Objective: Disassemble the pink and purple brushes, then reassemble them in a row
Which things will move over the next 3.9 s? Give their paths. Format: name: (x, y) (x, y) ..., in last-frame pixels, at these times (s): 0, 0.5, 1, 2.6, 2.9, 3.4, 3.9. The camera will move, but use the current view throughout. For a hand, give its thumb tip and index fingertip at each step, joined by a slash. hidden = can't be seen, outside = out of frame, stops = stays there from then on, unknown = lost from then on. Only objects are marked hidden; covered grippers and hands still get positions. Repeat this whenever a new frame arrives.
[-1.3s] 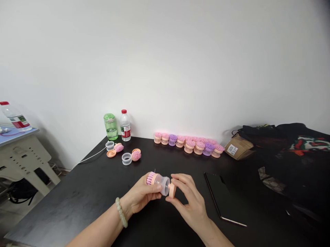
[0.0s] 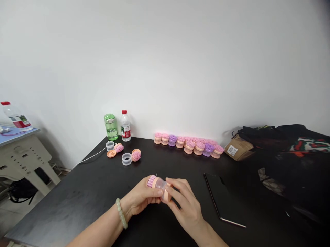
pink brush with clear body: (158, 185) (160, 186) (156, 182) (162, 187) (174, 160) (186, 145) (185, 146)
peach brush end cap: (167, 195) (170, 191) (166, 186) (173, 190) (177, 163) (187, 150) (184, 151)
left hand: (165, 192)/(163, 187) (169, 202)/(158, 183) (167, 193)/(156, 178) (163, 191)/(157, 178) (166, 164)/(166, 157) (183, 146)/(180, 142) (141, 157)/(140, 147)
right hand: (170, 194)/(164, 188) (164, 199)/(169, 191) (175, 187)/(168, 173) (168, 181)/(165, 176) (163, 198)/(160, 189) (163, 194)/(160, 185) (167, 194)/(160, 190)

